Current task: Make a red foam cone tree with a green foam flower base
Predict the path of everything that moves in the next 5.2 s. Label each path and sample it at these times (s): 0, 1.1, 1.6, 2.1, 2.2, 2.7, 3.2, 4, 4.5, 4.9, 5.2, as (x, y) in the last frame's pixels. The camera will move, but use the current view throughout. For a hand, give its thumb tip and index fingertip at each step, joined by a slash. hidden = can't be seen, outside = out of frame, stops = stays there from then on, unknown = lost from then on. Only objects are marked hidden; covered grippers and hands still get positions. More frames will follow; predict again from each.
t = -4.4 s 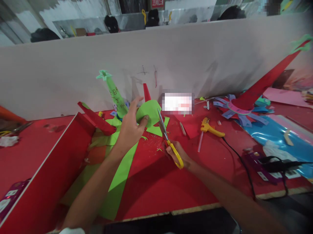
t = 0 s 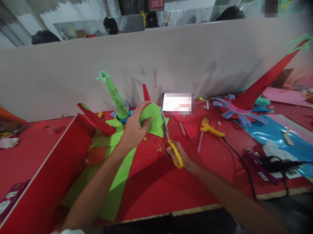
green foam flower cutout: (153, 117) (155, 121) (159, 122) (163, 124) (164, 124) (157, 120) (152, 113) (155, 116) (147, 115) stops
left hand: (150, 118)/(152, 102) (152, 123)/(155, 104) (160, 123)/(160, 109) unknown
right hand: (168, 148)/(167, 151) (169, 148)/(164, 151) (170, 148)/(165, 151) (168, 147)/(166, 151) (167, 146)/(166, 151) (175, 143)/(163, 146) (173, 143)/(163, 147) (172, 144)/(163, 148) (169, 146)/(161, 148) (166, 149)/(163, 153) (165, 150)/(163, 153)

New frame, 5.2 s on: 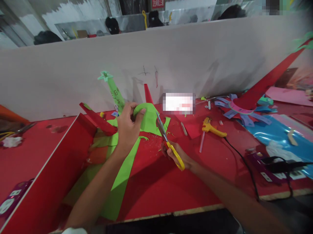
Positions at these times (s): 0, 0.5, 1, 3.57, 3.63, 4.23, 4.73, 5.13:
green foam flower cutout: (147, 116) (153, 121) (157, 122) (148, 117) (148, 117) (150, 118) (152, 118) (153, 119)
left hand: (145, 108)/(141, 110) (151, 114)/(149, 112) (155, 116)/(153, 116) (147, 114)/(145, 99) (147, 114)/(145, 99) (147, 114)/(148, 101) (149, 115)/(150, 103) (150, 115)/(150, 104)

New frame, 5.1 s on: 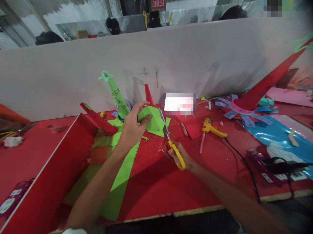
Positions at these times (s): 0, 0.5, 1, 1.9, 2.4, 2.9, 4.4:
green foam flower cutout: (153, 120) (159, 123) (162, 123) (158, 123) (162, 123) (161, 124) (158, 135)
yellow-handled scissors: (170, 141) (172, 141) (172, 141) (171, 142) (176, 139) (173, 141) (165, 143)
left hand: (151, 116)/(151, 105) (158, 119)/(156, 110) (161, 121)/(159, 111) (157, 118)/(155, 107) (160, 120)/(158, 111) (158, 120)/(158, 119) (154, 139)/(151, 139)
right hand: (170, 150)/(167, 153) (173, 150)/(167, 153) (172, 150)/(168, 154) (171, 150)/(168, 154) (174, 146)/(169, 150) (164, 141)/(169, 144) (169, 135)/(166, 132)

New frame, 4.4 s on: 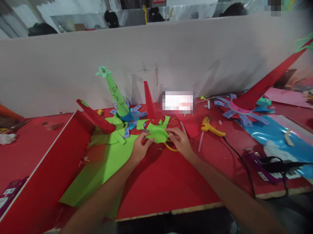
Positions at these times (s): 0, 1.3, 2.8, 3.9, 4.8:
green foam flower cutout: (157, 133) (155, 135) (160, 135) (175, 122) (157, 124)
red foam cone: (150, 103) (150, 103) (150, 103) (149, 102) (140, 130)
left hand: (153, 138)/(150, 137) (155, 140)/(153, 137) (148, 134)/(145, 141) (155, 100)/(149, 96) (150, 138)/(147, 131)
right hand: (168, 134)/(165, 130) (160, 146)/(156, 135) (173, 129)/(172, 135) (188, 121)/(186, 127) unknown

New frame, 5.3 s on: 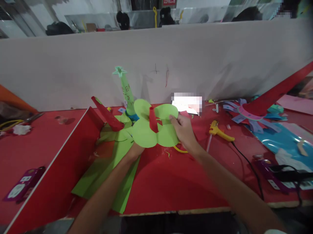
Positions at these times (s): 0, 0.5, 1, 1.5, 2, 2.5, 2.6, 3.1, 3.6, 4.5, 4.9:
green foam flower cutout: (155, 124) (157, 139) (155, 143) (155, 147) (156, 147) (159, 143) (159, 142) (159, 141) (142, 126) (135, 124) (135, 124)
yellow-handled scissors: (177, 148) (177, 148) (177, 148) (177, 148) (177, 148) (177, 148) (177, 148) (177, 148) (177, 148) (177, 148) (177, 138)
red foam cone: (153, 122) (157, 130) (157, 130) (157, 130) (157, 130) (176, 131) (177, 131) (185, 131) (181, 129) (154, 144) (156, 147)
left hand: (152, 137)/(151, 132) (147, 133)/(145, 124) (143, 137)/(148, 131) (148, 142)/(152, 135) (156, 146)/(156, 133) (159, 145)/(158, 134) (158, 142)/(155, 130) (151, 135)/(142, 121) (135, 129)/(128, 120) (149, 138)/(155, 135) (146, 135)/(142, 129)
right hand: (169, 115)/(170, 124) (167, 129)/(169, 133) (166, 138)/(164, 131) (160, 148)/(156, 138) (156, 149)/(154, 132) (164, 137)/(166, 132) (166, 136)/(167, 131) (166, 135)/(167, 125) (182, 126)/(177, 122) (175, 137)/(175, 136) (182, 144)/(173, 133)

